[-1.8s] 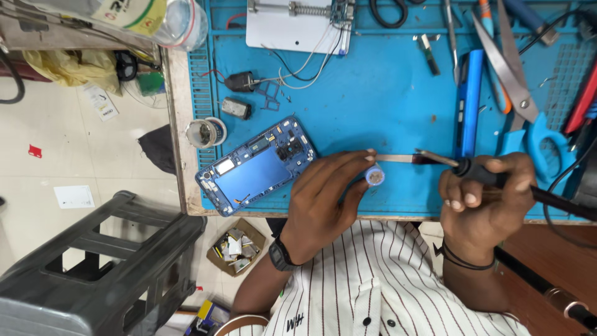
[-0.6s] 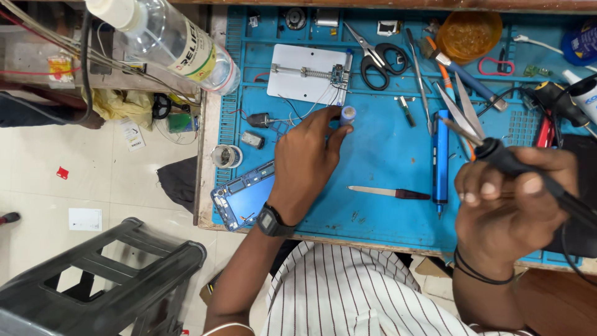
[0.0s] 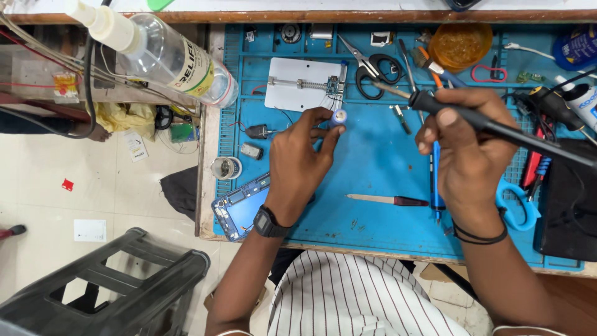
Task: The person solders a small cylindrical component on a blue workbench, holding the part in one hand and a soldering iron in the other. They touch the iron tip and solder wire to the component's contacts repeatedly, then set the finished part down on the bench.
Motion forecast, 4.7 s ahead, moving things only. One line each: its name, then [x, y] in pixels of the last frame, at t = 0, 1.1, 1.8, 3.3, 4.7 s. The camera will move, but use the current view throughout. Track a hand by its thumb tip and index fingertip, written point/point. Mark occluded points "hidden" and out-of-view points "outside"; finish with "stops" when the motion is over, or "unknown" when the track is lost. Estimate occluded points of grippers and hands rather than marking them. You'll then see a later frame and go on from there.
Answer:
lavender cylindrical battery cell: [339, 119] [340, 128] [343, 106] [332, 131] [296, 105]
black soldering iron: [485, 124] [460, 101] [452, 113] [366, 149] [315, 127]
left hand: [340, 129]/[328, 115] [339, 129]/[355, 111] [342, 118]/[340, 99] [319, 110]/[325, 96] [285, 93]/[289, 88]
right hand: [447, 110]/[444, 106] [435, 93]/[435, 91] [416, 97]/[416, 91] [328, 148]/[343, 109] [292, 114]/[300, 96]

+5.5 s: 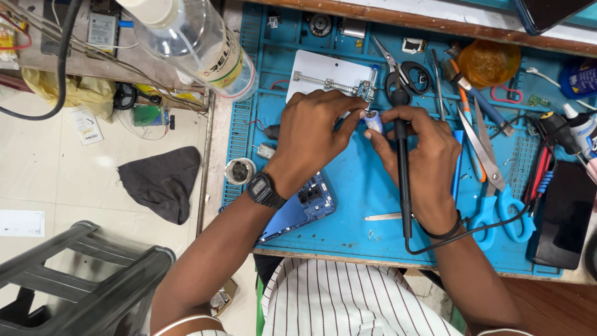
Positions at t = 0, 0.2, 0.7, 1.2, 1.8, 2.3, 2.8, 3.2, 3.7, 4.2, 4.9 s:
lavender cylindrical battery cell: [374, 122] [373, 123] [368, 114] [370, 110] [366, 114] [364, 116] [358, 121] [355, 127] [358, 127] [361, 120] [362, 120]
black soldering iron: [403, 157] [403, 158] [396, 150] [398, 145] [403, 144] [474, 132] [455, 140] [452, 155] [477, 105] [474, 91] [483, 90]
left hand: [358, 114]/[362, 106] [356, 118]/[362, 108] [353, 113]/[362, 94] [358, 114]/[365, 94] [365, 114]/[360, 96] [361, 116]/[357, 97] [366, 120]/[350, 102] [356, 126]/[342, 84] [359, 131]/[343, 92] [363, 122]/[346, 83] [366, 124]/[353, 85]
right hand: [369, 135]/[391, 118] [368, 135]/[389, 119] [363, 127]/[385, 110] [364, 124]/[386, 106] [375, 117]/[391, 98] [444, 111]/[441, 97] [418, 107]/[426, 90] [413, 118]/[422, 101] [448, 96]/[436, 88] [451, 86]/[431, 93] [465, 83]/[441, 92]

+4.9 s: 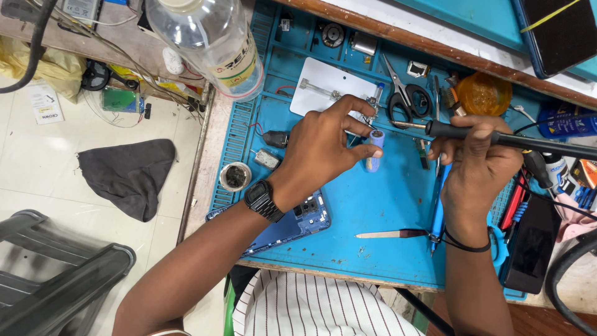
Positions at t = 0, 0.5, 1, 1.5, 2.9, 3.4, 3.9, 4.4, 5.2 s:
lavender cylindrical battery cell: [374, 150] [375, 151] [376, 151] [377, 152] [371, 166] [371, 166] [369, 159] stops
black soldering iron: [499, 139] [498, 140] [494, 137] [495, 135] [483, 150] [483, 148] [484, 146] [500, 140] [491, 145]
right hand: [486, 131]/[454, 132] [479, 131]/[450, 134] [471, 128]/[443, 135] [471, 124]/[443, 134] [445, 143]/[431, 152] [447, 141]/[434, 146] [451, 139]/[435, 148] [479, 129]/[457, 143] [459, 136]/[441, 147]

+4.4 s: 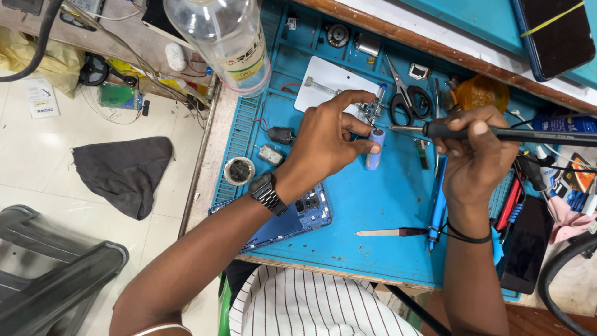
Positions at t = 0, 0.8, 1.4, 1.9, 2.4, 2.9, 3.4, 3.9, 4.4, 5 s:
black soldering iron: [499, 133] [490, 138] [485, 153] [495, 151] [495, 148] [494, 146] [494, 149] [493, 150] stops
right hand: [480, 123]/[458, 136] [461, 129]/[442, 140] [451, 141]/[436, 150] [457, 136]/[439, 146] [464, 137]/[443, 144] [464, 135]/[444, 140] [464, 137]/[443, 142] [463, 136]/[442, 140] [459, 139]/[440, 144] [460, 140]/[442, 146]

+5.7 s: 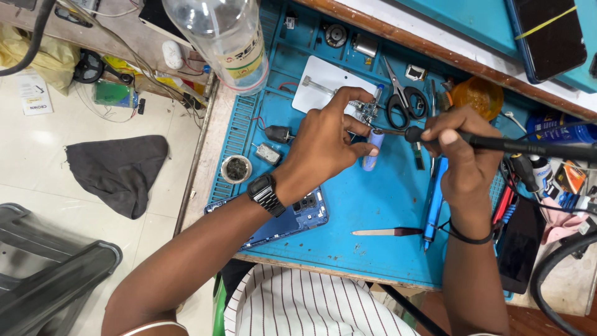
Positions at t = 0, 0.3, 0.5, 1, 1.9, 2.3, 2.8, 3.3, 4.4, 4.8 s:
black soldering iron: [487, 143] [485, 121] [482, 123] [487, 122] [488, 118] [484, 119] [484, 122] [486, 122] [485, 127] [483, 131]
right hand: [447, 130]/[433, 142] [442, 118]/[427, 131] [443, 119]/[428, 131] [449, 119]/[432, 133] [457, 112]/[439, 125] [450, 115]/[433, 126] [451, 116]/[433, 129] [452, 116]/[435, 130] [450, 123]/[432, 132] [446, 126]/[429, 134]

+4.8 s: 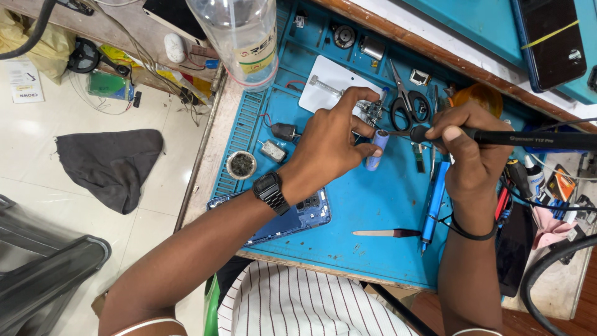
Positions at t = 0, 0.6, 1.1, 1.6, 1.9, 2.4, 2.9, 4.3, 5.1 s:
black soldering iron: [491, 137] [496, 140] [490, 134] [489, 134] [489, 133] [486, 139] [476, 167] [482, 161] [490, 156]
right hand: [454, 131]/[436, 138] [460, 132]/[443, 140] [459, 126]/[441, 135] [455, 127]/[436, 137] [455, 126]/[437, 135] [449, 134]/[432, 141] [427, 154]/[421, 155] [441, 153]/[430, 155] [447, 147]/[432, 150]

